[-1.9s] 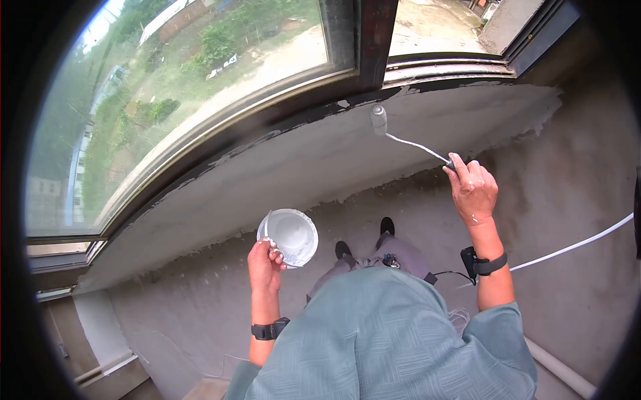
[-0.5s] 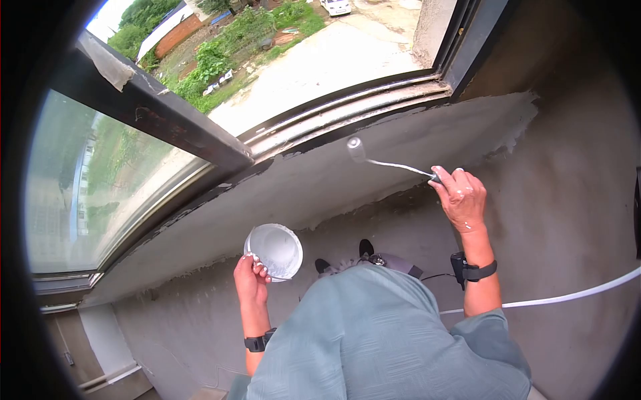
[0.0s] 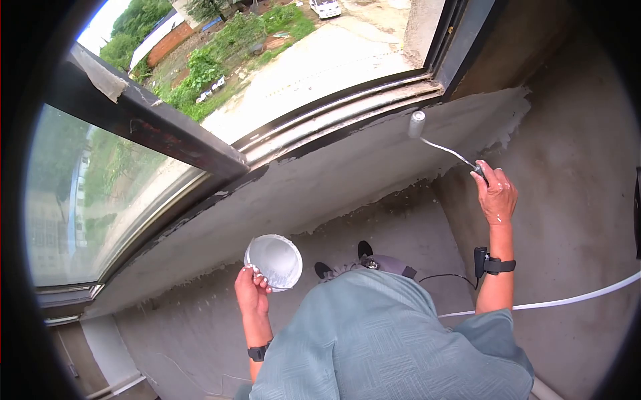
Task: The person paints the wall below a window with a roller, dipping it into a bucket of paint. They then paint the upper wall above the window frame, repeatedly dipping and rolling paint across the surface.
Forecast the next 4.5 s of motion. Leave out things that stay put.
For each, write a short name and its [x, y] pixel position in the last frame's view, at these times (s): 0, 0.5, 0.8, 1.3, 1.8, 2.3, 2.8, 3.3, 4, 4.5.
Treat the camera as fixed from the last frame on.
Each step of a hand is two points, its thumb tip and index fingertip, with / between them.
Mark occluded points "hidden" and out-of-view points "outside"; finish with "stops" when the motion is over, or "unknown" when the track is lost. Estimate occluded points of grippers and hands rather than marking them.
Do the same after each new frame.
small paint roller: [443, 149] [397, 165] [444, 152] [442, 151] [426, 156] [383, 170] [452, 155] [374, 180] [471, 150] [451, 155]
small white paint bucket: [273, 262] [285, 259] [288, 259] [284, 260] [289, 258] [291, 262] [287, 264] [285, 260] [290, 257] [297, 254]
left hand: [250, 267]/[254, 272] [260, 263]/[263, 268] [263, 265]/[266, 271] [260, 268]/[263, 273] [265, 264]/[268, 270] [266, 264]/[269, 270] [263, 266]/[266, 270] [261, 265]/[264, 270] [265, 260]/[269, 265] [270, 255]/[273, 260]
right hand: [476, 175]/[481, 163] [440, 183]/[444, 168] [474, 179]/[480, 168] [475, 179]/[481, 167] [462, 182]/[468, 170] [423, 190]/[427, 176] [476, 183]/[483, 175] [410, 199]/[413, 185] [489, 179]/[497, 172] [474, 186]/[482, 177]

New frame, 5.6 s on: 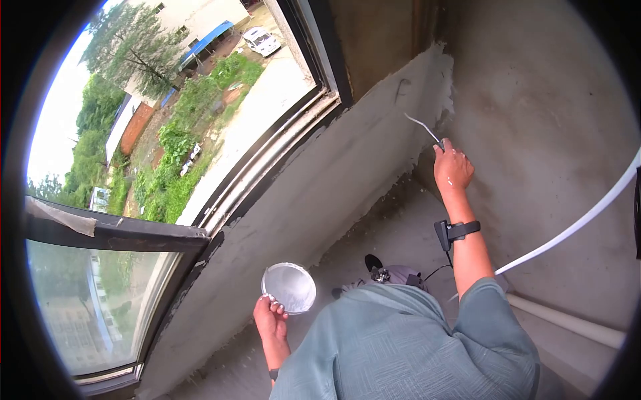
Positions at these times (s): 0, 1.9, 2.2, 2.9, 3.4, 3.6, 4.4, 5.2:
small paint roller: [421, 124] [362, 178] [389, 146] [379, 163] [319, 223] [309, 231] [294, 247] [310, 232]
small white paint bucket: [288, 288] [275, 301] [271, 305] [269, 305] [267, 308] [267, 311] [261, 319] [265, 313]
left hand: [267, 296]/[270, 300] [255, 308]/[259, 312] [253, 310]/[256, 314] [251, 310]/[253, 315] [249, 313]/[252, 318] [249, 314]/[252, 319] [243, 322]/[246, 327] [248, 314]/[252, 319]
right hand: [439, 148]/[447, 142] [374, 208]/[384, 212] [384, 173]/[393, 181] [375, 185]/[383, 193] [323, 259]/[333, 256] [323, 267]/[331, 260] [311, 281]/[320, 278] [328, 264]/[336, 260]

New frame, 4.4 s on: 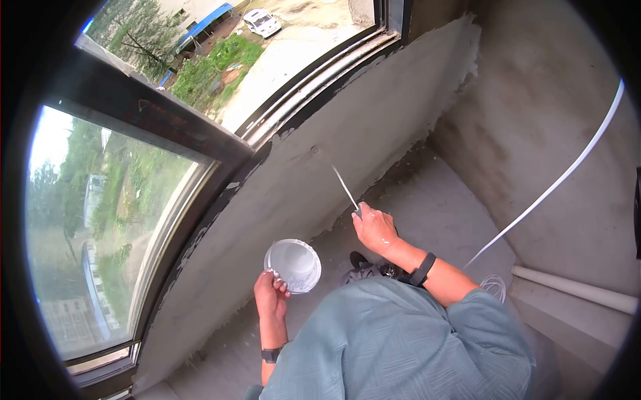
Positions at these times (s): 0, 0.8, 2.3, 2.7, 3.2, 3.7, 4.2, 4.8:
small paint roller: [339, 177] [360, 160] [343, 220] [349, 206] [385, 123] [424, 93] [360, 156] [432, 88]
small white paint bucket: [292, 266] [299, 256] [318, 234] [317, 227] [317, 225] [313, 235] [310, 249] [314, 254]
left hand: [271, 271]/[274, 276] [279, 259]/[284, 265] [306, 237]/[311, 242] [302, 230]/[305, 233] [299, 228]/[302, 231] [294, 241]/[297, 244] [293, 252]/[297, 255] [294, 256]/[298, 259]
right hand: [357, 215]/[365, 212] [379, 192]/[385, 191] [378, 231]/[375, 223] [394, 226]/[393, 214] [419, 150]/[423, 139] [438, 125]/[443, 119] [392, 183]/[394, 170] [445, 120]/[450, 114]

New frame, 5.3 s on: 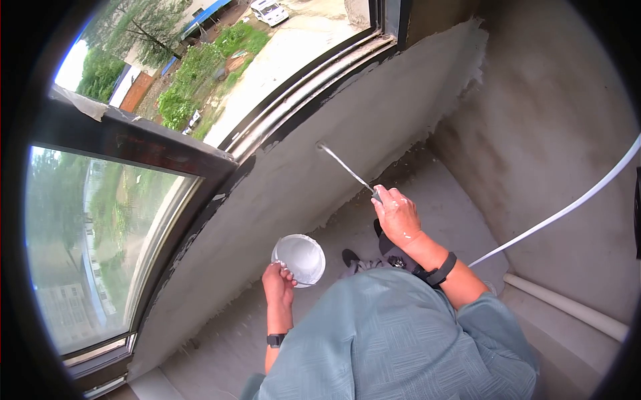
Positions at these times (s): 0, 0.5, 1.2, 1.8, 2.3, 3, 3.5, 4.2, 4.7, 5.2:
small paint roller: [348, 169] [417, 114] [392, 126] [454, 69] [413, 105] [406, 101] [460, 54] [451, 58] [409, 92] [456, 48]
small white paint bucket: [298, 260] [298, 260] [290, 279] [292, 275] [289, 274] [287, 272] [291, 277] stops
left hand: [279, 264]/[282, 266] [278, 265]/[281, 268] [273, 282]/[275, 284] stops
right hand: [376, 201]/[379, 188] [430, 146]/[435, 138] [393, 167]/[402, 152] [441, 94]/[450, 91] [406, 139]/[417, 128] [397, 138]/[410, 126] [446, 77]/[455, 74] [437, 88]/[448, 81] [400, 134]/[413, 120] [439, 78]/[449, 73]

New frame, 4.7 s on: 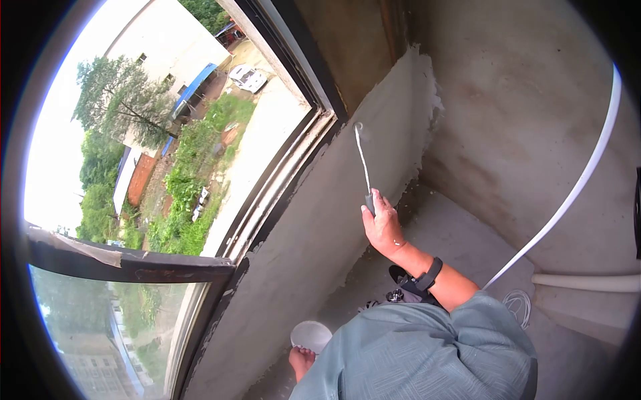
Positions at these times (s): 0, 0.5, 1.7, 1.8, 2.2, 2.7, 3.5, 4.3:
small paint roller: [364, 161] [396, 95] [383, 144] [392, 128] [382, 150] [382, 131] [388, 150] [406, 136]
small white paint bucket: [311, 339] [313, 340] [313, 339] [312, 339] [315, 339] [313, 342] [315, 342] [318, 354]
left hand: [297, 346]/[299, 347] [298, 347]/[300, 348] [298, 347]/[300, 348] [298, 347]/[299, 348] [300, 347]/[301, 348] [299, 350]/[301, 350] [300, 350]/[302, 351] [304, 362]/[306, 363]
right hand: [366, 205]/[375, 187] [389, 134]/[399, 123] [381, 180]/[390, 167] [389, 163]/[397, 152] [380, 181]/[388, 169] [372, 163]/[377, 157] [385, 185]/[391, 172] [399, 159]/[399, 156]

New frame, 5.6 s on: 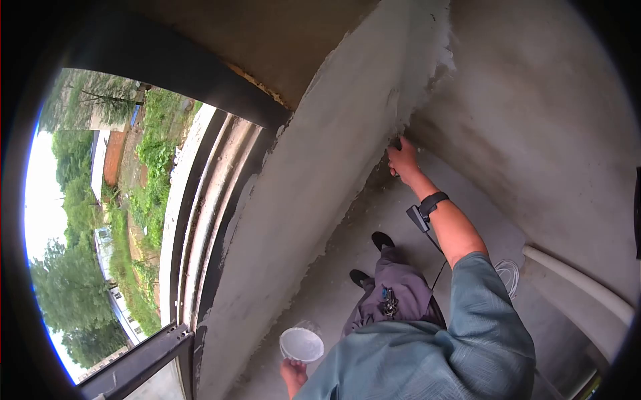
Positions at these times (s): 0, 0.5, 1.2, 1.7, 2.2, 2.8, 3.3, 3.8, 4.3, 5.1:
small paint roller: [396, 125] [398, 116] [320, 232] [321, 231] [305, 267] [320, 242] [325, 236] [308, 267] [292, 289] [292, 325]
small white paint bucket: [301, 345] [299, 346] [302, 348] [306, 365] [313, 376] [313, 383] [314, 382] [317, 380] [318, 380] [325, 381]
left hand: [288, 358]/[289, 360] [285, 359]/[287, 360] [289, 360]/[291, 362] [296, 375]/[298, 377] [306, 388]/[307, 388] [305, 395]/[307, 396] [305, 395]/[308, 395] [309, 391]/[311, 392] [311, 392]/[313, 392] [324, 390]/[325, 389]
right hand: [390, 147]/[390, 136] [390, 139]/[390, 133] [311, 276]/[315, 260] [311, 261]/[312, 247] [301, 292]/[303, 281] [311, 254]/[314, 254] [317, 243]/[321, 243] [302, 279]/[305, 277] [289, 302]/[292, 299] [301, 328]/[305, 333]

